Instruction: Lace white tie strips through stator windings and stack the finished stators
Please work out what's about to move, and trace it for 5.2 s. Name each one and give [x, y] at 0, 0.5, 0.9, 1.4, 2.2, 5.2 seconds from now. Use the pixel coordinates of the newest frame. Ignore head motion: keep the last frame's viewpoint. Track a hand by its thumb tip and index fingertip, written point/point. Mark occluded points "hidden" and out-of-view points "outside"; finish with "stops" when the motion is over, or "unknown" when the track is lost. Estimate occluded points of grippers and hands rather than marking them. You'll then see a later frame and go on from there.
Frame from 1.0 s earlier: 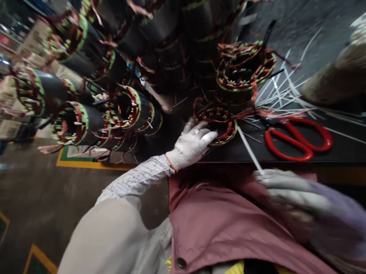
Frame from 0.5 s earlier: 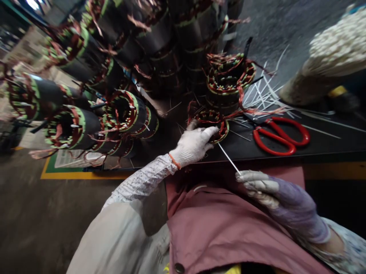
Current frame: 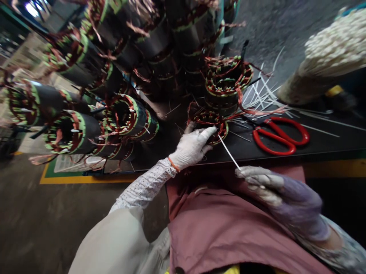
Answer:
white tie strip: [229, 152] [214, 136] [218, 142] hidden hidden [274, 131]
stator with copper windings: [208, 126] [207, 126] [206, 126] [205, 125] [205, 125] [216, 127]
left hand: [210, 145]/[215, 129] [211, 142]/[212, 122] [215, 140]/[218, 140] [215, 139]/[220, 140] [214, 138]/[219, 138] [215, 143]/[224, 136]
right hand: [247, 183]/[244, 176] [223, 160]/[220, 157] [216, 145]/[217, 146] [215, 142]/[216, 143] [214, 140]/[216, 141] unknown

